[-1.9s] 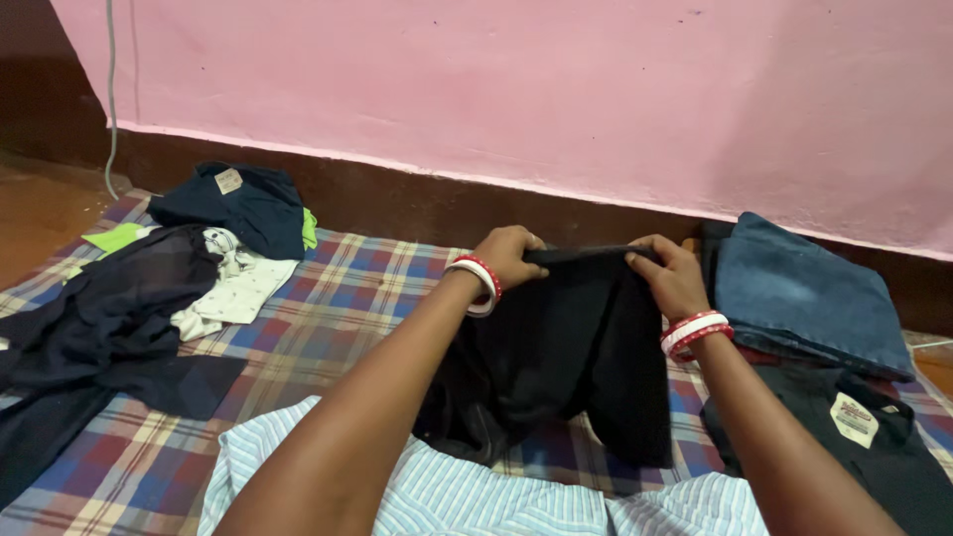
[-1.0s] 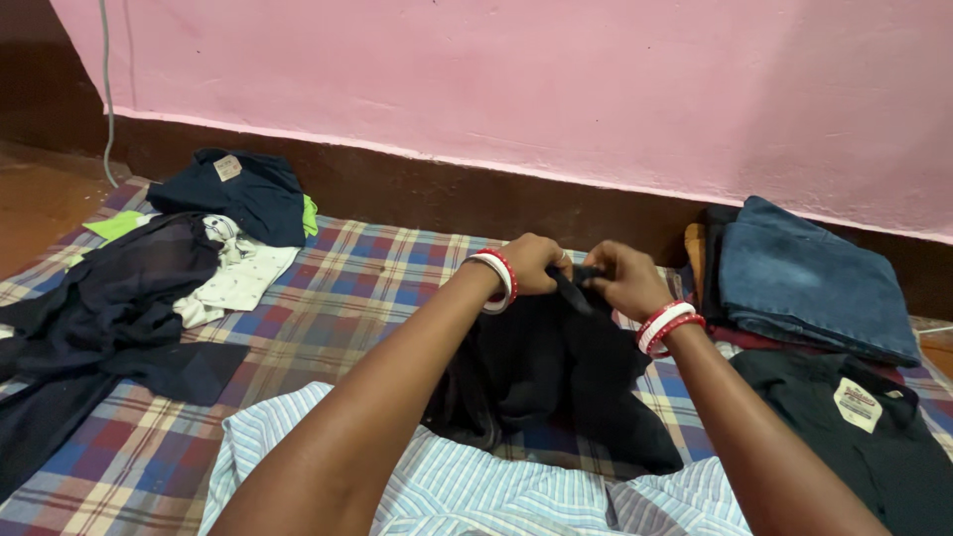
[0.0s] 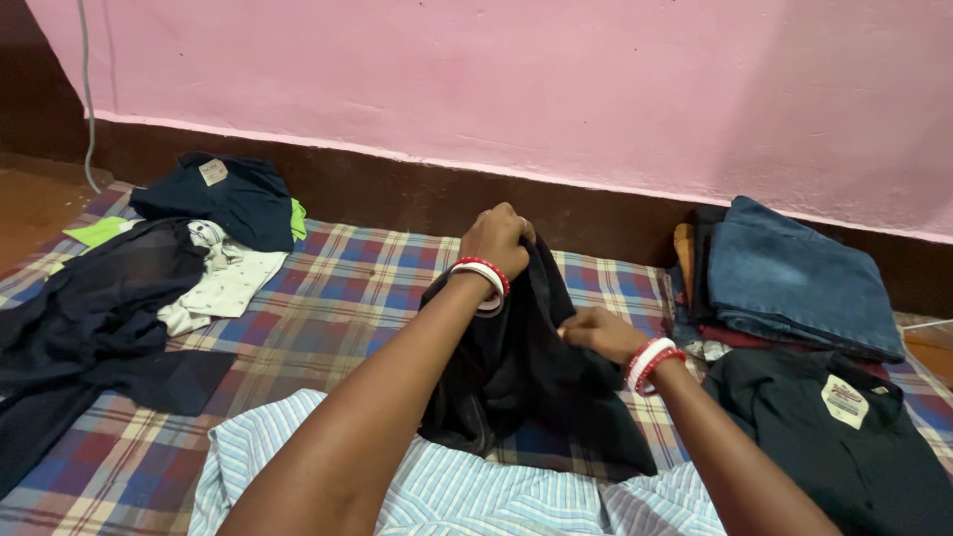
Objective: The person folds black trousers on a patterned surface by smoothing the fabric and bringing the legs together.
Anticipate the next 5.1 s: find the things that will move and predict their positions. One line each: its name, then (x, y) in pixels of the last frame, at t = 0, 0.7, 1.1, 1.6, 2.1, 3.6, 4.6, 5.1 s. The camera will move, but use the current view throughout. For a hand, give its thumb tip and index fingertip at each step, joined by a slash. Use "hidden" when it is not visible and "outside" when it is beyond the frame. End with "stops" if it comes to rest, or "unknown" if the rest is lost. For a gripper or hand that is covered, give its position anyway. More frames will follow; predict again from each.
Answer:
black trousers: (521, 357) (528, 312) (522, 369) (515, 357) (509, 356) (516, 344) (500, 345) (491, 359)
left hand: (513, 246)/(532, 242) (477, 221)/(486, 201) (557, 300)/(552, 279) (531, 244)/(546, 239) (524, 238)/(536, 231) (481, 262)/(476, 233) (526, 248)/(534, 246) (550, 292)/(552, 280)
right hand: (561, 335)/(559, 337) (616, 232)/(618, 226) (568, 291)/(560, 277) (566, 314)/(573, 307) (547, 325)/(547, 304) (589, 305)/(604, 297) (592, 278)/(611, 259) (564, 293)/(558, 272)

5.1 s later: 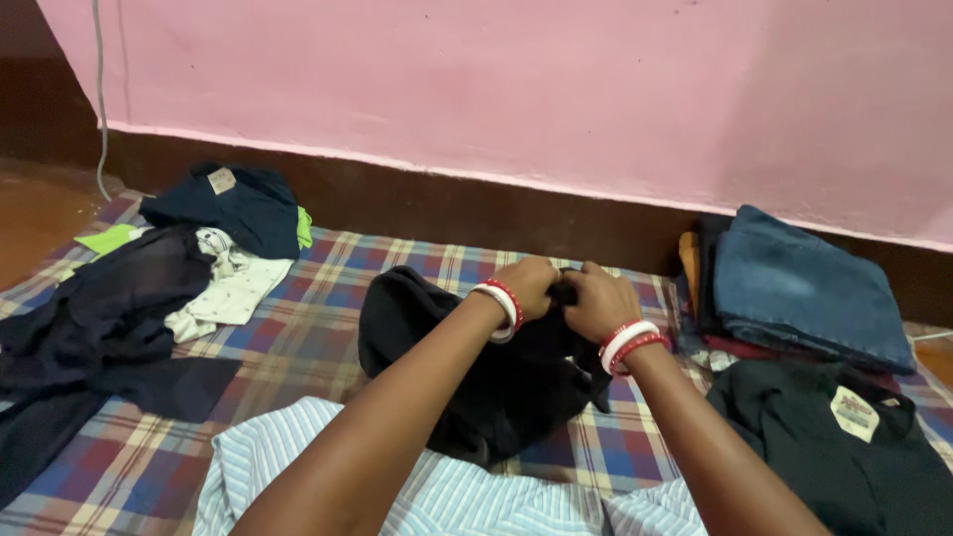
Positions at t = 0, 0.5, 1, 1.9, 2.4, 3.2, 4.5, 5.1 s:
left hand: (555, 303)/(556, 290) (540, 297)/(553, 292) (534, 299)/(544, 293) (559, 280)/(564, 258) (560, 282)/(548, 267) (549, 286)/(567, 271) (561, 291)/(574, 279) (519, 275)/(524, 260)
right hand: (569, 304)/(563, 282) (574, 330)/(593, 308) (587, 320)/(584, 302) (563, 307)/(568, 290) (578, 287)/(578, 276) (586, 294)/(582, 278) (585, 303)/(582, 280) (660, 261)/(655, 244)

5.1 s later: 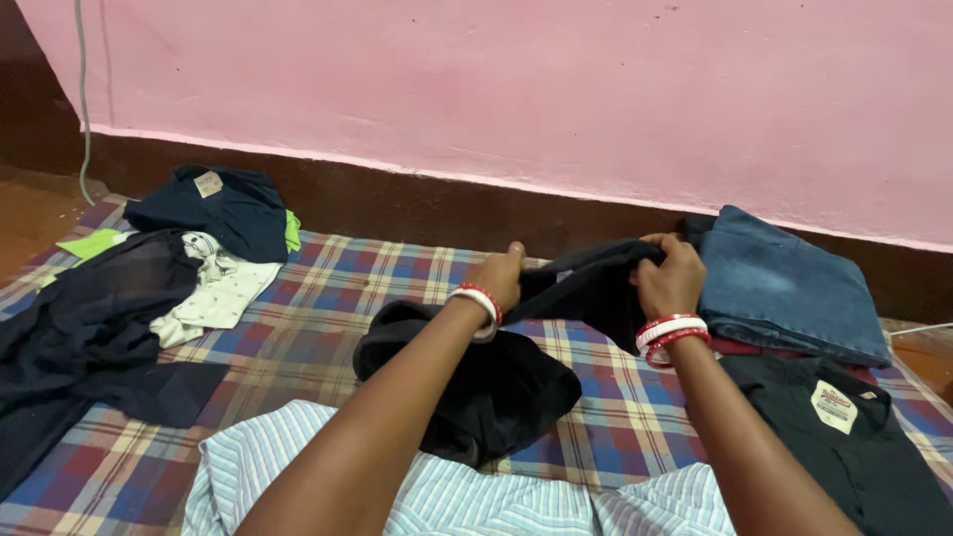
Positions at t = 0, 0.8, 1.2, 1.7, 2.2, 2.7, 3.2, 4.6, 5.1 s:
black trousers: (485, 365) (494, 373) (498, 381) (502, 369) (501, 377) (518, 350) (511, 371) (530, 376) (519, 379)
left hand: (510, 276)/(515, 261) (531, 307)/(532, 306) (558, 326)/(552, 330) (551, 313)/(564, 303) (575, 304)/(564, 277) (518, 310)/(505, 299) (548, 296)/(548, 288) (541, 304)/(543, 274) (534, 300)/(543, 279)
right hand: (649, 261)/(643, 244) (666, 270)/(664, 253) (679, 279)/(686, 256) (603, 301)/(595, 270) (559, 319)/(564, 286) (642, 276)/(648, 260) (562, 327)/(552, 272) (586, 328)/(588, 294) (559, 332)/(553, 273)

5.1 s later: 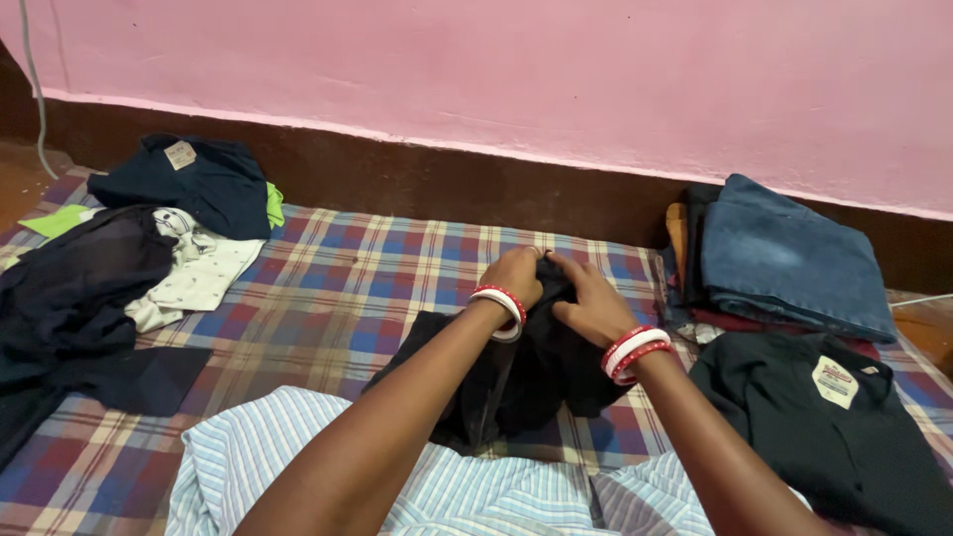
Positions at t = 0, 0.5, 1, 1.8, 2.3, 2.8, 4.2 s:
black trousers: (517, 362) (515, 367) (543, 325) (526, 359) (560, 307) (525, 235) (524, 307)
left hand: (531, 280)/(541, 257) (549, 295)/(554, 263) (508, 300)/(513, 279) (534, 287)/(530, 262) (503, 328)/(494, 277) (422, 177)/(429, 149) (435, 285)/(421, 274)
right hand: (559, 314)/(552, 251) (553, 307)/(568, 272) (621, 268)/(635, 239) (551, 310)/(566, 288) (598, 257)/(615, 236) (609, 215)/(612, 200) (487, 303)/(519, 284)

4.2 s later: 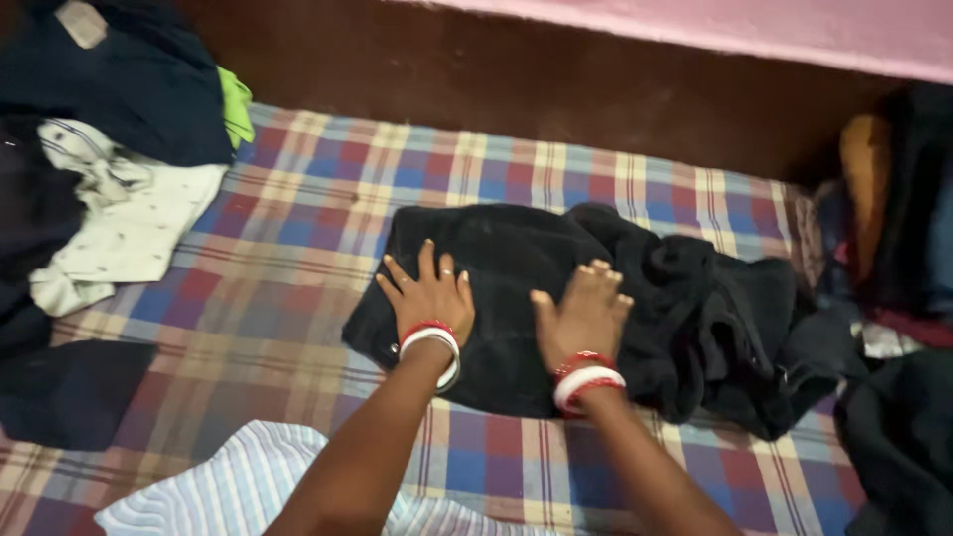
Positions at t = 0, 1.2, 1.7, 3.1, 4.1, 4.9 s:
black trousers: (596, 313) (595, 317) (601, 317) (606, 307) (569, 315) (563, 318)
left hand: (465, 275)/(445, 253) (471, 276)/(452, 249) (471, 276)/(453, 248) (454, 265)/(431, 224) (563, 352)/(555, 303) (525, 316)/(511, 271)
right hand: (540, 299)/(588, 271) (541, 234)/(561, 202) (535, 316)/(557, 273) (585, 316)/(608, 272) (648, 306)/(663, 279) (569, 308)/(589, 269)

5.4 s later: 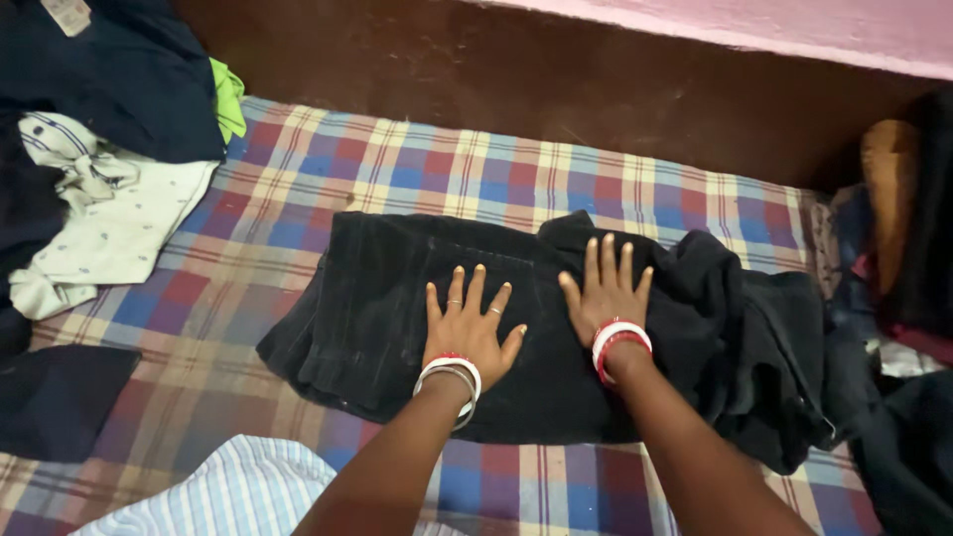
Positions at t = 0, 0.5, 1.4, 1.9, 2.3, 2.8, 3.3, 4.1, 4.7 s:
black trousers: (563, 331) (551, 329) (565, 320) (545, 323) (547, 309) (551, 319) (575, 319) (559, 321) (560, 315)
left hand: (520, 330)/(505, 282) (527, 329)/(510, 283) (535, 316)/(518, 267) (484, 266)/(468, 223) (462, 292)/(435, 248) (459, 266)/(434, 224) (474, 285)/(445, 241) stops
right hand: (565, 278)/(596, 239) (561, 332)/(571, 286) (560, 322)/(582, 282) (545, 320)/(566, 280) (547, 308)/(566, 270) (546, 315)/(564, 277) (559, 283)/(581, 237) (537, 262)/(557, 222) (553, 314)/(577, 270)

